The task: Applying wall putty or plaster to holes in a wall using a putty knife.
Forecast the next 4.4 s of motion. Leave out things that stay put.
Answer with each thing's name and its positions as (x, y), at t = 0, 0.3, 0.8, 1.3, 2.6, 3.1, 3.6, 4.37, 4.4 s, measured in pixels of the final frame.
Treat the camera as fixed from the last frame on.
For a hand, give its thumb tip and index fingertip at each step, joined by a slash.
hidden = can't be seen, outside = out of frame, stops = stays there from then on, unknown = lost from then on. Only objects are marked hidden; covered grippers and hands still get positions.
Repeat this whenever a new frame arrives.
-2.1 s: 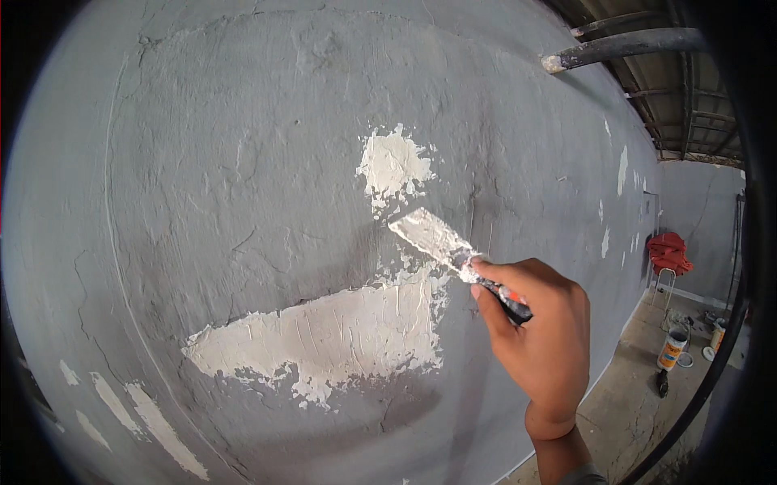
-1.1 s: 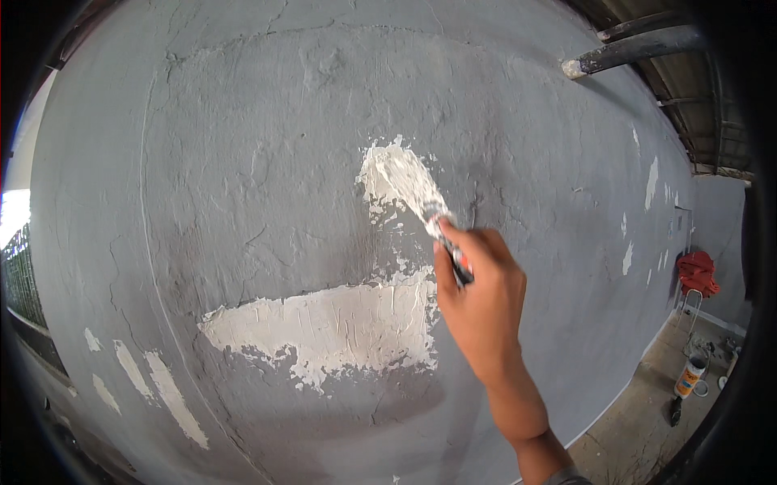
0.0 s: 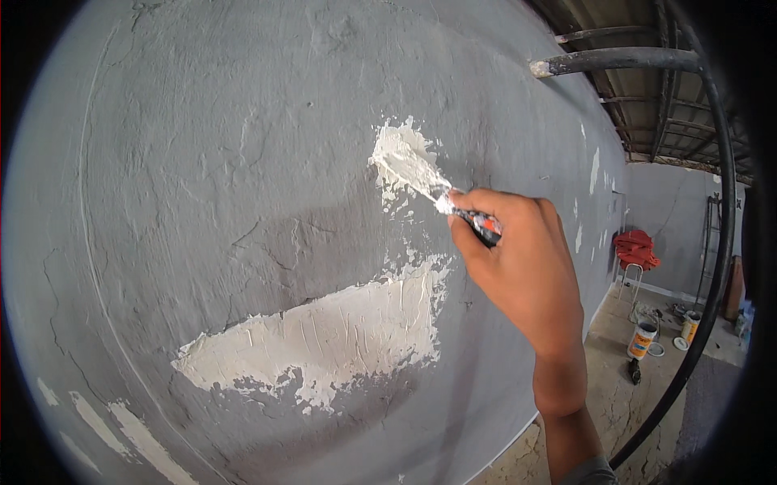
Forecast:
putty knife with black and orange handle: (441, 196) (455, 272) (473, 407) outside (571, 477) outside (573, 471) outside outside
right hand: (468, 216)/(466, 201) (494, 282)/(492, 265) (497, 415)/(482, 411) outside (582, 482)/(584, 469) outside (588, 473)/(581, 471) outside/(584, 478) outside/(584, 478)

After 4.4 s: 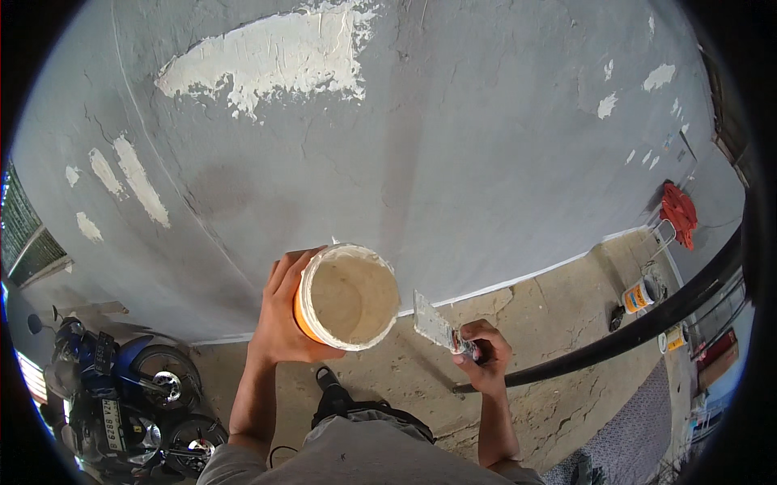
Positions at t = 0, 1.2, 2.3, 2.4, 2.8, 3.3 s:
putty knife with black and orange handle: (452, 339) (471, 333) (420, 337) (417, 342) (409, 348) (426, 283)
orange and white putty tub: (346, 297) (325, 302) (340, 310) (338, 313) (343, 317) (327, 309)
left hand: (349, 335)/(325, 251) (331, 329)/(300, 261) (335, 328)/(354, 287) (335, 331)/(347, 291) (341, 335)/(337, 287) (334, 334)/(309, 287)
right hand: (448, 357)/(467, 333) (475, 355)/(484, 338) (440, 353)/(439, 332) (437, 349)/(435, 337) (425, 353)/(419, 351) (437, 298)/(418, 299)

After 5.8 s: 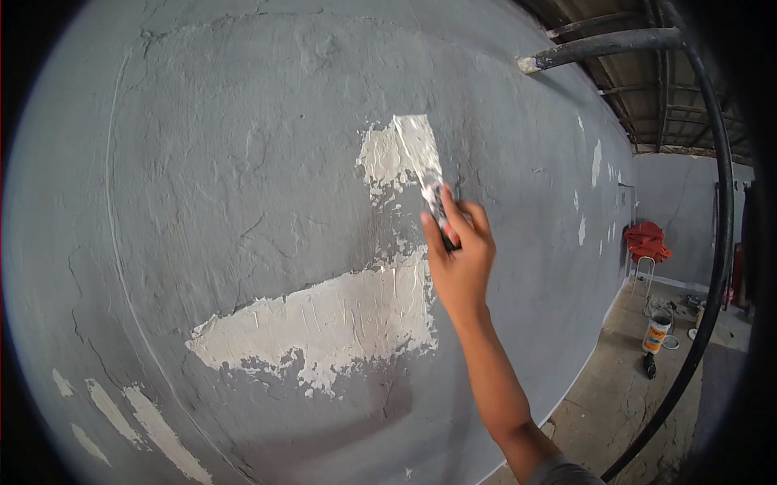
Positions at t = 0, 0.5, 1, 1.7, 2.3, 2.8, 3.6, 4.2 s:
putty knife with black and orange handle: (431, 179) (429, 202) (431, 255) (423, 179) (443, 163) (440, 183) (525, 456) (546, 470)
right hand: (426, 225)/(438, 193) (424, 236)/(436, 201) (433, 288)/(441, 251) (432, 214)/(437, 180) (452, 202)/(459, 175) (451, 216)/(456, 192) (546, 459)/(524, 466) (563, 471)/(542, 472)

